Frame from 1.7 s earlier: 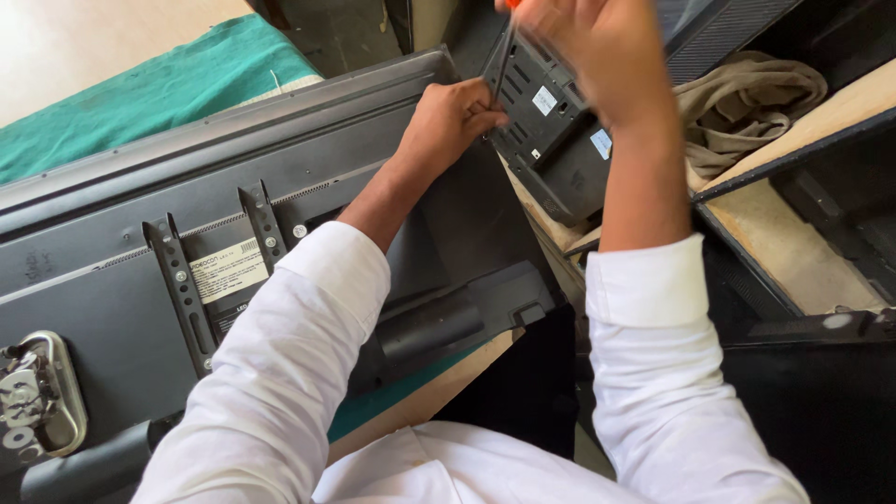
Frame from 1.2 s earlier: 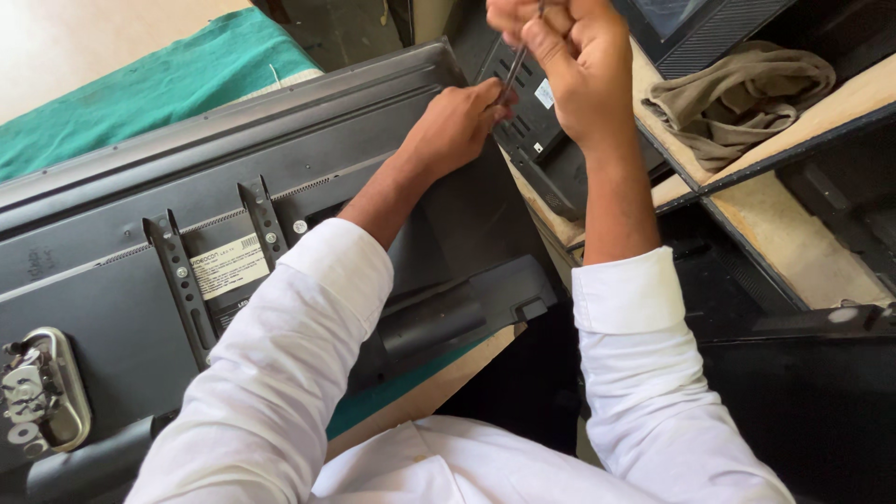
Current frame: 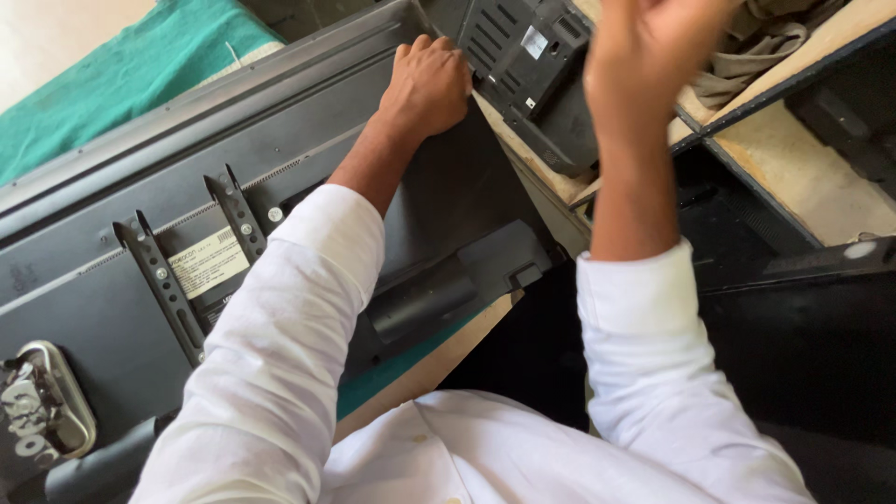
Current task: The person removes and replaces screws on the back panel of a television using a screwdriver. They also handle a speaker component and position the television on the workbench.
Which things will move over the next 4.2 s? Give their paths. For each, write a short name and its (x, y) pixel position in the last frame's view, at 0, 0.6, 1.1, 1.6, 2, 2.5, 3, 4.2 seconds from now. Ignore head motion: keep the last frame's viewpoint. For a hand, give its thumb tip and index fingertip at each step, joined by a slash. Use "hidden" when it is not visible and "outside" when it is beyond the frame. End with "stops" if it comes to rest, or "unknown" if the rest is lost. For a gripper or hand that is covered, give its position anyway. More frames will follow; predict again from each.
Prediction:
red-handled screwdriver: (519, 31) (703, 185) (705, 209) (669, 205) (735, 282) (684, 320) (670, 232) (770, 227)
left hand: (456, 86)/(459, 79) (548, 213)/(564, 207) (578, 253)/(579, 242) (593, 257)/(590, 239) (595, 259)/(588, 245) (598, 263)/(591, 245) (592, 259)/(587, 235) (584, 251)/(576, 237)

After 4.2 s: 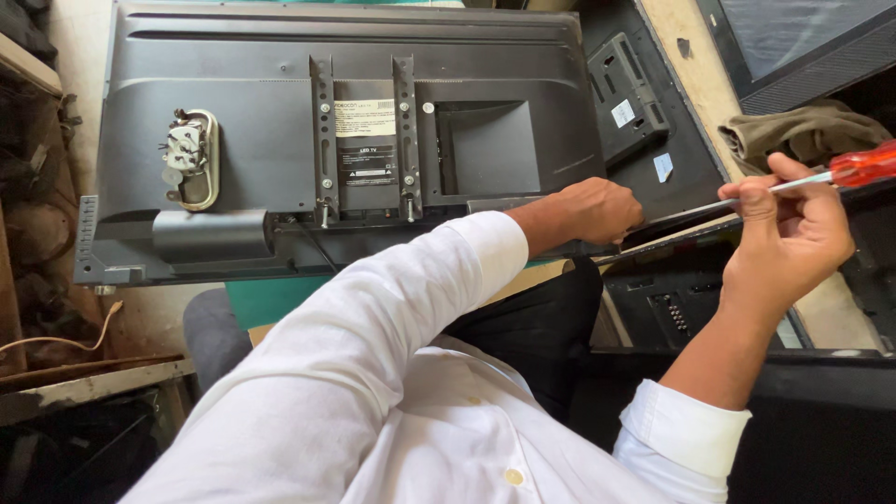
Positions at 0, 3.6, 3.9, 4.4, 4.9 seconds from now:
red-handled screwdriver: (798, 183) hidden (439, 10) stops
screw with silver washer: (428, 108) (425, 110) (421, 95) stops
left hand: (623, 239)/(619, 229) (439, 99)/(429, 88) (442, 105)/(426, 91) (443, 75)/(444, 71) (446, 81)/(442, 78)

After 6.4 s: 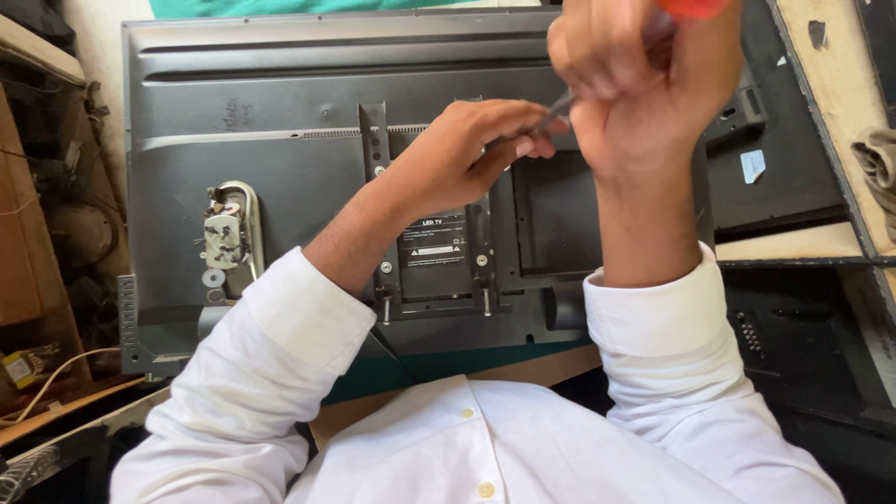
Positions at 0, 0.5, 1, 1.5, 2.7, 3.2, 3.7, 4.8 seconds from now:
red-handled screwdriver: (581, 90) (556, 20) (580, 26) (623, 19) outside outside outside hidden
small oval speaker with screws on its magnet: (231, 239) (231, 239) (231, 239) (231, 239) (231, 239) (231, 239) (231, 239) (207, 285)
screw with silver washer: hidden (499, 163) (498, 155) (513, 151) hidden hidden hidden hidden
left hand: (532, 143)/(558, 119) (535, 138)/(502, 122) (471, 161)/(497, 152) (490, 161)/(507, 143) (513, 184)/(506, 167) (505, 165)/(504, 144) (165, 235)/(155, 238) (267, 258)/(215, 257)
right hand: outside/(622, 45) (531, 38)/(540, 23) (583, 27)/(587, 21) outside outside unknown

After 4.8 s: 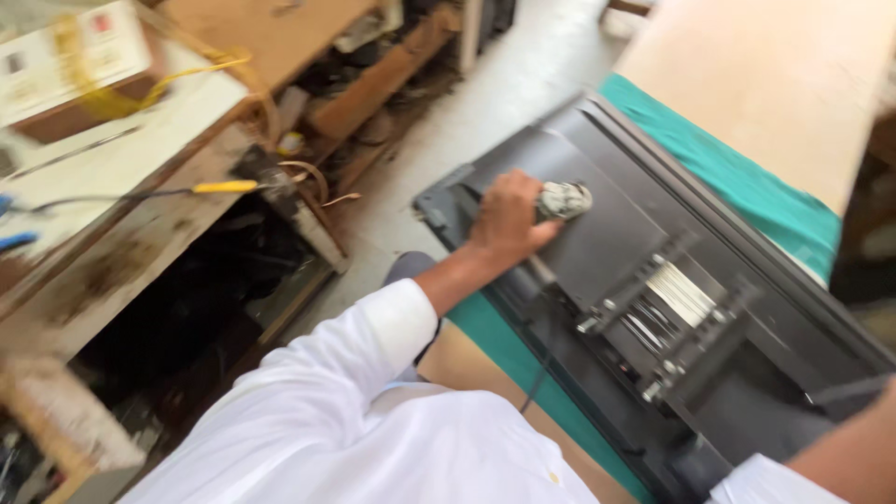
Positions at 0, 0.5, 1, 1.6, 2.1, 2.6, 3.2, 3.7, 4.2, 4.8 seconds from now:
black LED television: (675, 300) (675, 300) (675, 300) (675, 300) (669, 296) (653, 287) (668, 295) (664, 289) (664, 295) (663, 286)
red-handled screwdriver: hidden hidden (750, 259) (60, 172) hidden hidden hidden hidden hidden hidden
small oval speaker with screws on its magnet: (560, 202) (250, 148) (37, 156) (37, 156) (37, 156) hidden hidden hidden hidden hidden
left hand: (559, 221)/(542, 191) (290, 159)/(256, 142) (190, 191)/(118, 157) (88, 178)/(76, 167) unknown

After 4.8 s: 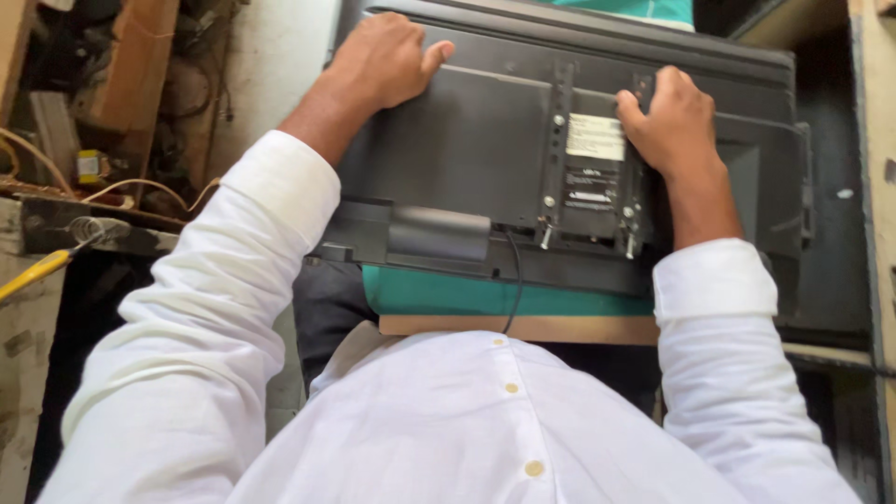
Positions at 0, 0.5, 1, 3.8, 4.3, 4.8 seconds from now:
black LED television: (594, 143) (598, 144) (602, 141) hidden (613, 172) (622, 124)
left hand: (451, 48)/(409, 60) (449, 58)/(404, 55) (489, 68)/(444, 48) unknown
right hand: (627, 94)/(660, 89) (619, 98)/(659, 94) (630, 99)/(663, 93) (817, 368)/(838, 349) (799, 369)/(839, 335) (827, 369)/outside

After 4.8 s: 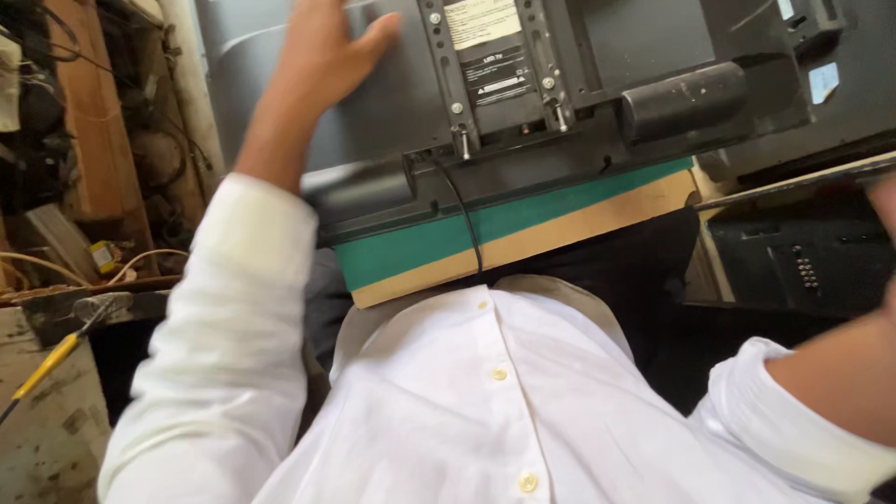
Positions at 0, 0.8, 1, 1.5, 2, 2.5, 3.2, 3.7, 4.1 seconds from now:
black LED television: (484, 31) (465, 63) (462, 61) (493, 22) (472, 48) (475, 45) (471, 53) (499, 39) (487, 63)
left hand: (392, 23)/outside (209, 239)/(220, 214) (192, 235)/(222, 210) (258, 278)/(224, 225) (288, 260)/(215, 238) (283, 260)/(211, 239) (259, 273)/(202, 255) (281, 273)/(235, 249) (241, 270)/(205, 237)
right hand: (762, 194)/(839, 87) (634, 199)/(643, 109) (633, 194)/(644, 107) (722, 126)/(788, 94) (701, 129)/(754, 97) (693, 134)/(755, 99) (765, 120)/(800, 84) (775, 149)/(824, 100) (753, 212)/(810, 174)

